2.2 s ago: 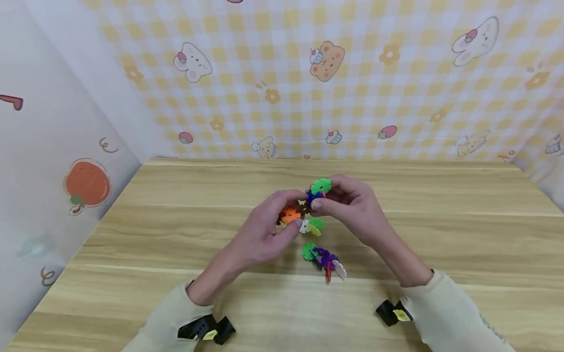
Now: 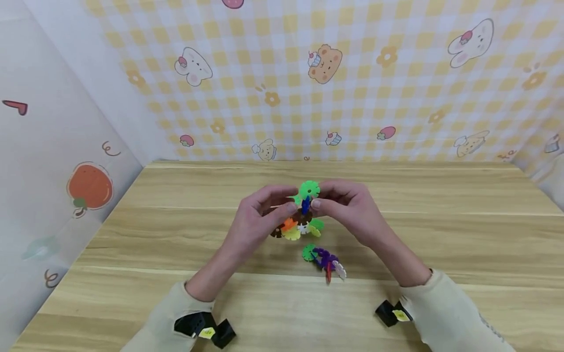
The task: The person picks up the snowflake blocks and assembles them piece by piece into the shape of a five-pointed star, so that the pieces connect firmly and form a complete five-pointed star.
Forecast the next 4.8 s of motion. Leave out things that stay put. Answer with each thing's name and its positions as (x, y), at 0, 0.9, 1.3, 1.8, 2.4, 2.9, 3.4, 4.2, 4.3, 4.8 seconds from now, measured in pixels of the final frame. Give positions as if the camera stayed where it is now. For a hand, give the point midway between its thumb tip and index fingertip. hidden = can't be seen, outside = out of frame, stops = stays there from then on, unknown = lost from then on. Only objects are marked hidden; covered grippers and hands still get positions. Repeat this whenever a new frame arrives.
multicolored snowflake block chain: (299, 213) (296, 219) (285, 213) (281, 208) (282, 211) (283, 212) (282, 211) (287, 208) stops
red snowflake disc: hidden hidden (310, 204) (310, 204) (312, 209) (313, 211) (319, 196) (306, 197) stops
left hand: (295, 202) (295, 207) (287, 200) (279, 194) (282, 197) (283, 199) (281, 198) (282, 197) (282, 198) (282, 202)
right hand: (306, 201) (301, 208) (309, 195) (314, 198) (308, 207) (310, 214) (317, 196) (310, 198) (309, 199) (312, 203)

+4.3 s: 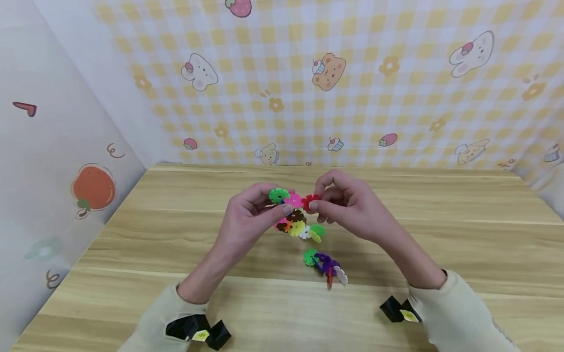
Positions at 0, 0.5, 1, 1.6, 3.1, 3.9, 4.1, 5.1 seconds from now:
multicolored snowflake block chain: (290, 212) (293, 215) (293, 218) (294, 216) (294, 219) (294, 217) (295, 217) (301, 222)
left hand: (286, 203) (286, 207) (287, 211) (289, 213) (288, 208) (287, 203) (288, 205) (292, 213)

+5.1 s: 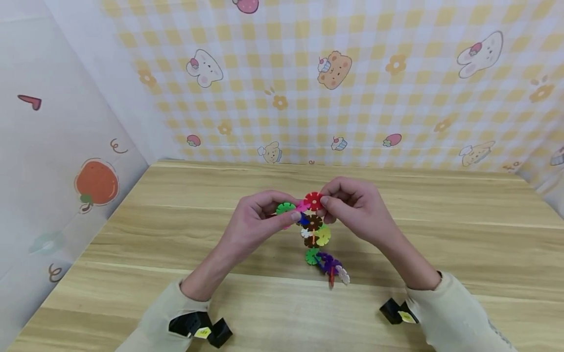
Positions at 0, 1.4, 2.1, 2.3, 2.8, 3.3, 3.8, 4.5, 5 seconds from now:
multicolored snowflake block chain: (305, 221) (303, 217) (303, 224) (300, 224) (285, 212) (287, 217) (290, 221) (289, 223) (291, 228)
red snowflake disc: (314, 201) (314, 199) (307, 209) (304, 208) (286, 193) (288, 197) (297, 206) (298, 209) (301, 211)
white, yellow and green snowflake cluster: (310, 233) (310, 233) (310, 233) (310, 233) (310, 233) (319, 231) (330, 203) (318, 193) (314, 195)
left hand: (296, 211) (299, 209) (303, 218) (300, 216) (279, 199) (282, 203) (289, 213) (290, 215) (294, 217)
right hand: (320, 203) (320, 203) (312, 211) (310, 210) (317, 213) (315, 226) (329, 198) (317, 187) (317, 195)

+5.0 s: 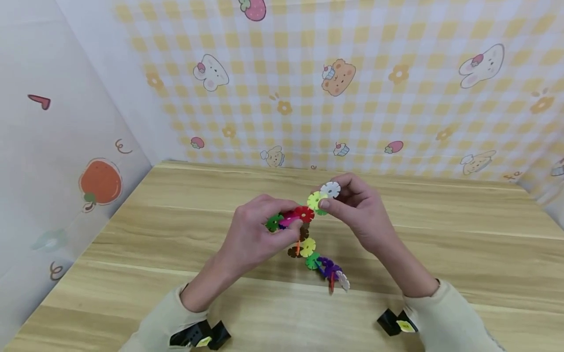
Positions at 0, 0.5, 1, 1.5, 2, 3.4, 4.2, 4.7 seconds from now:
white, yellow and green snowflake cluster: (323, 198) (321, 200) (318, 200) (315, 203) (311, 207) (310, 205) (309, 196) (304, 204)
left hand: (297, 221) (298, 220) (294, 219) (292, 221) (291, 226) (292, 225) (300, 219) (297, 202)
right hand: (320, 199) (315, 201) (314, 205) (311, 209) (310, 216) (308, 210) (311, 203) (305, 212)

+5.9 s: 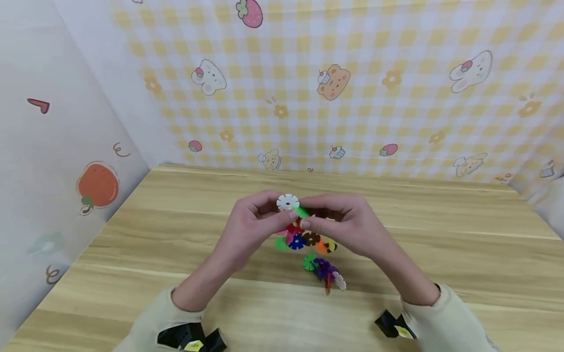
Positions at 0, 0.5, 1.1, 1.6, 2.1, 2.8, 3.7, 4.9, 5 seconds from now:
multicolored snowflake block chain: (299, 240) (293, 238) (273, 224) (274, 226) (281, 227) (289, 226) (293, 226) stops
red snowflake disc: (295, 227) (291, 222) (270, 207) (272, 211) (279, 214) (283, 213) (287, 212) (289, 216) (291, 217)
white, yellow and green snowflake cluster: (293, 207) (287, 203) (266, 188) (268, 191) (273, 196) (274, 194) (277, 195) (282, 199) (282, 201)
brown snowflake disc: hidden hidden (298, 224) (308, 222) (311, 196) stops
left hand: (292, 211) (289, 208) (268, 194) (271, 197) (275, 201) (275, 200) (278, 200) (282, 197) (286, 202)
right hand: (296, 216) (298, 210) (303, 222) (300, 227) (309, 198) stops

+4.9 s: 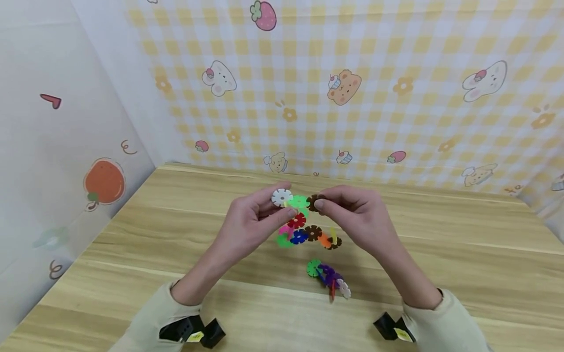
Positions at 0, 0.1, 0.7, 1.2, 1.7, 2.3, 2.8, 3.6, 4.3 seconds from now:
multicolored snowflake block chain: (300, 234) (303, 233) (302, 233) (303, 233) (305, 232) (319, 232) (314, 225) stops
red snowflake disc: (297, 220) (299, 221) (299, 223) (299, 223) (301, 221) (311, 226) (308, 218) stops
white, yellow and green snowflake cluster: (290, 202) (290, 205) (290, 206) (291, 206) (290, 208) (297, 217) (293, 209) stops
left hand: (290, 201) (294, 206) (294, 212) (295, 212) (294, 209) (298, 210) (289, 206) (293, 213) (298, 211)

